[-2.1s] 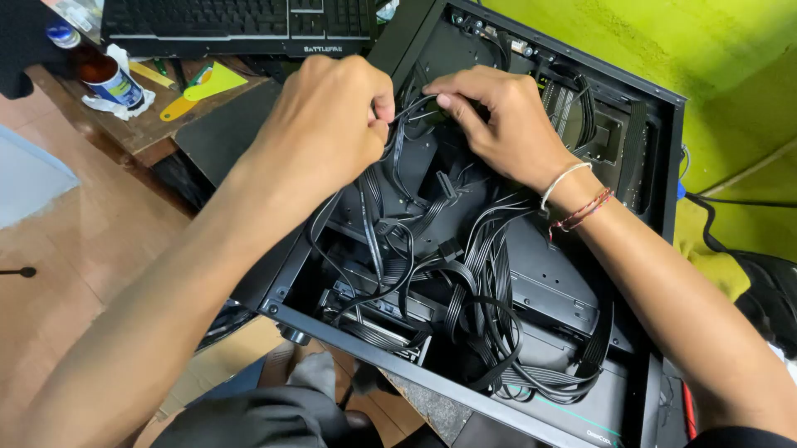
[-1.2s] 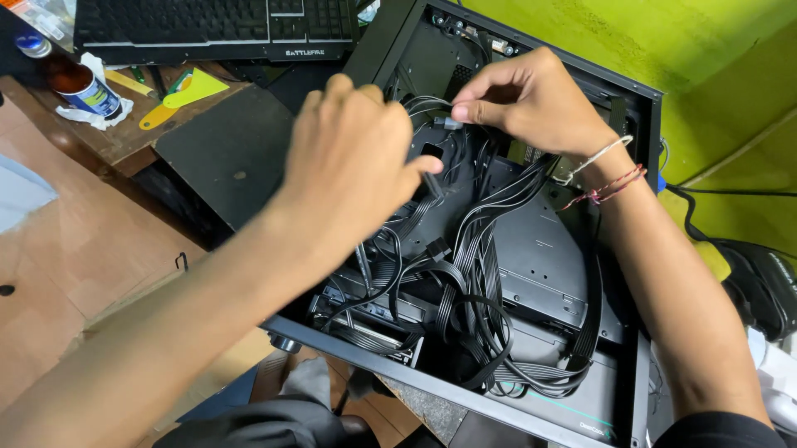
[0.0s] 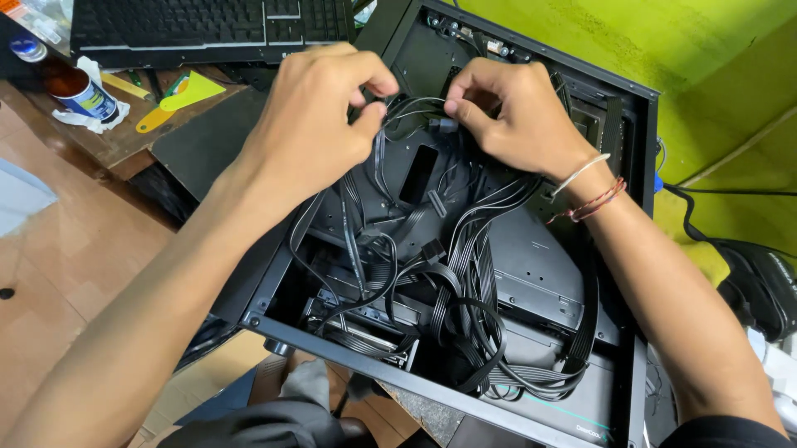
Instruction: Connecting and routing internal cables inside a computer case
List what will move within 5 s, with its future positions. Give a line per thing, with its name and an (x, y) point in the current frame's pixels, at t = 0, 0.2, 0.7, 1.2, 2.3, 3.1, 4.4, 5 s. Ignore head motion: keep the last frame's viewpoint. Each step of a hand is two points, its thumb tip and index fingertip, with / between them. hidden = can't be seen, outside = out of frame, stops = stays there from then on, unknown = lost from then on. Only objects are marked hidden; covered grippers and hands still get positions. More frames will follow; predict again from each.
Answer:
bundle of black cables: (396, 112) (388, 112) (385, 113) (380, 110) (379, 120) (377, 120) (373, 127) (378, 119)
thin black twist tie: hidden hidden hidden hidden (383, 97) (387, 104) (394, 126) hidden
left hand: (377, 107)/(389, 100) (371, 120)/(379, 122) (362, 115)/(378, 111) (366, 116)/(382, 96) (375, 101)/(358, 85) (371, 112)/(366, 101) (393, 144)/(380, 106) (385, 131)/(381, 114)
right hand: (452, 105)/(455, 108) (445, 103)/(450, 108) (422, 104)/(430, 93) (395, 124)/(388, 110) (383, 124)/(379, 108) (407, 102)/(422, 126) (405, 131)/(405, 141) (403, 124)/(427, 137)

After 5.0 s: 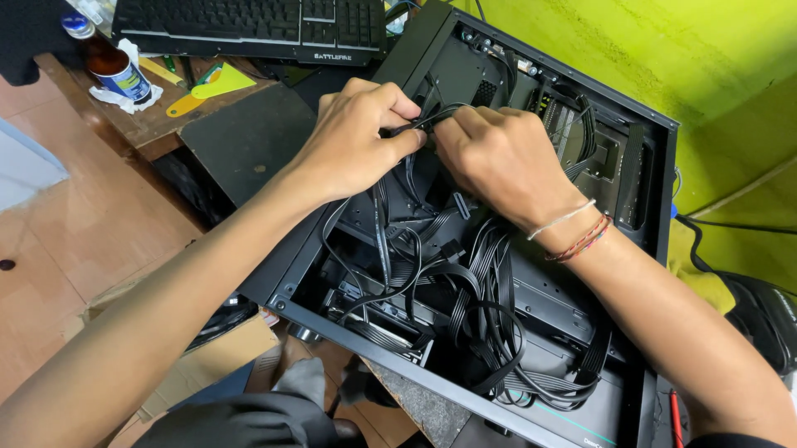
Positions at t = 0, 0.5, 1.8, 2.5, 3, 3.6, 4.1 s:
left hand: (422, 137)/(419, 120) (418, 137)/(416, 124) (420, 139)/(421, 126) (423, 141)/(413, 126) (425, 142)/(424, 136) (426, 141)/(442, 111) (425, 139)/(439, 100)
right hand: (440, 131)/(462, 145) (437, 148)/(440, 137) (436, 129)/(442, 161) (458, 124)/(449, 97) (465, 137)/(461, 123) (454, 130)/(466, 112) (462, 111)/(463, 119)

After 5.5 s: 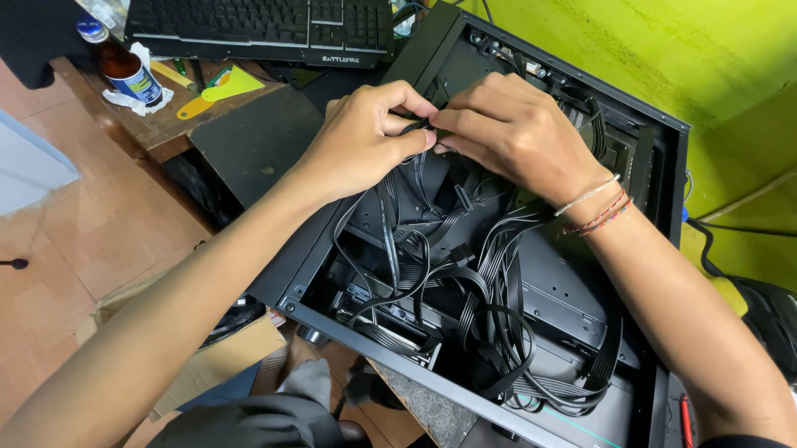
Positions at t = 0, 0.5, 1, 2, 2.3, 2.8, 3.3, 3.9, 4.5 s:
left hand: (431, 138)/(436, 122) (432, 140)/(435, 125) (424, 120)/(425, 129) (425, 121)/(422, 128) (417, 122)/(427, 130) (427, 123)/(434, 124) (432, 123)/(435, 126) (426, 111)/(421, 122) (432, 108)/(422, 122)
right hand: (441, 138)/(436, 119) (436, 121)/(441, 118) (442, 118)/(451, 128) (437, 120)/(427, 115) (432, 99)/(429, 110) (438, 138)/(444, 118) (446, 129)/(452, 124) (429, 140)/(437, 140) (437, 138)/(444, 133)

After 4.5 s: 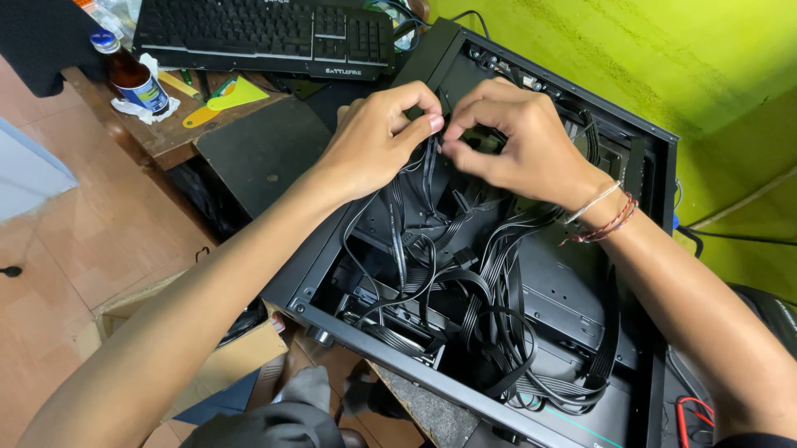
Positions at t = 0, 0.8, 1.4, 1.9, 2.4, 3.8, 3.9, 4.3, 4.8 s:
left hand: (440, 120)/(431, 133) (439, 112)/(429, 123) (437, 115)/(428, 128) (434, 116)/(428, 129) (429, 117)/(432, 133) (432, 114)/(433, 123) (431, 114)/(436, 126) (418, 119)/(441, 130) (445, 129)/(426, 124)
right hand: (445, 147)/(452, 142) (448, 121)/(451, 120) (443, 154)/(445, 137) (444, 134)/(446, 137) (435, 116)/(440, 120) (429, 141)/(429, 119) (429, 140)/(429, 117) (424, 140)/(432, 126) (434, 127)/(440, 118)

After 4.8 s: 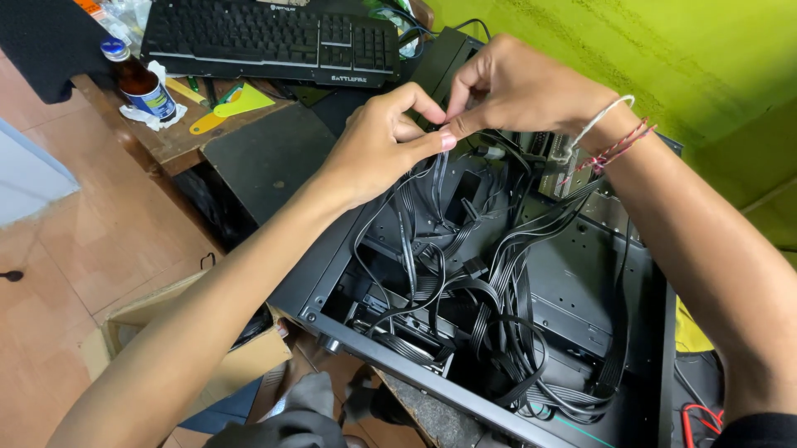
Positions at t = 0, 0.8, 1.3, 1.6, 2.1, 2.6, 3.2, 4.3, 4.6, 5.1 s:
left hand: (455, 140)/(437, 135) (456, 142)/(437, 147) (445, 134)/(429, 149) (434, 133)/(422, 145) (434, 132)/(440, 137) (458, 152)/(449, 142) (429, 133)/(435, 139) (441, 130)/(432, 137) (439, 134)/(441, 147) (401, 120)/(409, 114)
right hand: (444, 138)/(450, 129) (449, 136)/(442, 136) (458, 125)/(451, 134) (468, 133)/(460, 138) (447, 143)/(455, 143) (469, 115)/(449, 123) (448, 129)/(446, 136) (455, 133)/(449, 133) (452, 135)/(453, 122) (447, 141)/(421, 132)

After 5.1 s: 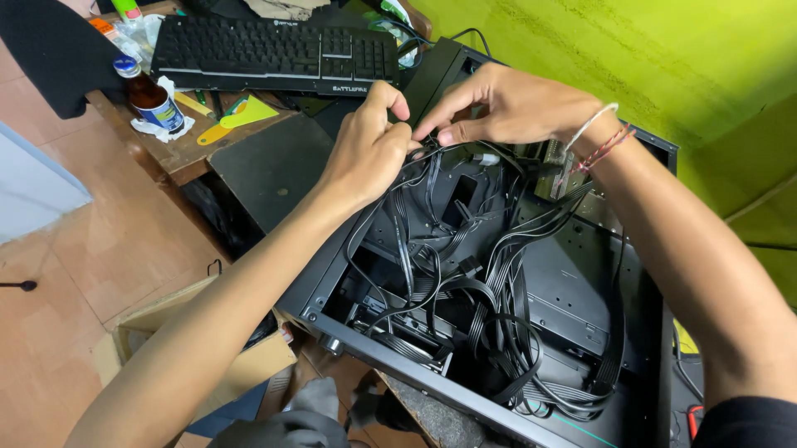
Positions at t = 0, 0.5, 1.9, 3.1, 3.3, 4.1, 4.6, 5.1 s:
bundle of black cables: (427, 151) (422, 153) (425, 154) (424, 151) (427, 151) (432, 151) (437, 152) (442, 145)
left hand: (396, 126)/(404, 121) (394, 131)/(400, 125) (397, 130)/(405, 123) (398, 133)/(403, 130) (399, 133)/(404, 130) (417, 142)/(409, 133) (423, 155)/(411, 127) (442, 157)/(440, 145)
right hand: (440, 145)/(416, 137) (440, 144)/(452, 143) (443, 132)/(461, 148) (449, 132)/(495, 148) (476, 123)/(460, 115) (447, 138)/(472, 146) (447, 140)/(437, 139) (462, 164)/(449, 128)

